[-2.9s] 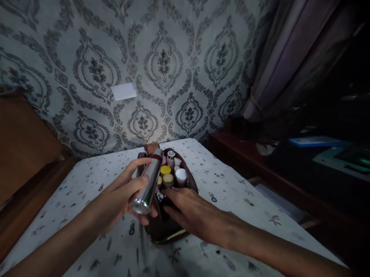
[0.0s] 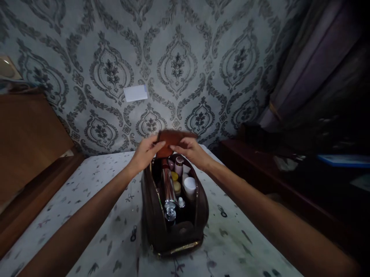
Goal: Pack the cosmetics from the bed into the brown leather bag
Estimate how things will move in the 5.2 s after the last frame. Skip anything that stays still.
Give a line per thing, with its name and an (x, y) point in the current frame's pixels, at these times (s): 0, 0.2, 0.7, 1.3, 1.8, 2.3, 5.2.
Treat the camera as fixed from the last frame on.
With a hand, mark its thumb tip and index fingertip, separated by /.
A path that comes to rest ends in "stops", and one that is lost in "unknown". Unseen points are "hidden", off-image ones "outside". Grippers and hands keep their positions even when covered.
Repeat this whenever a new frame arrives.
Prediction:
left hand: (166, 142)/(168, 143) (164, 162)/(172, 162) (143, 160)/(152, 154) (157, 156)/(153, 159) (156, 155)/(154, 155) (157, 152)/(155, 152) (161, 153)/(161, 155)
right hand: (168, 148)/(168, 147) (177, 167)/(175, 163) (193, 167)/(186, 166) (162, 155)/(164, 156) (164, 154)/(163, 150) (164, 152)/(164, 151) (159, 155)/(169, 162)

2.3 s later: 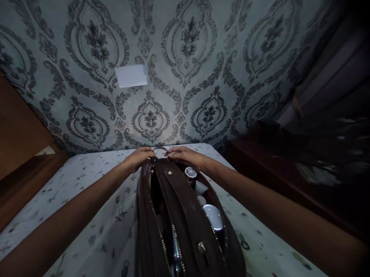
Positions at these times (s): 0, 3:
brown leather bag: (186, 225) (183, 236)
left hand: (156, 156)/(154, 156) (161, 156)/(161, 158)
right hand: (166, 158)/(166, 155) (163, 175)/(180, 189)

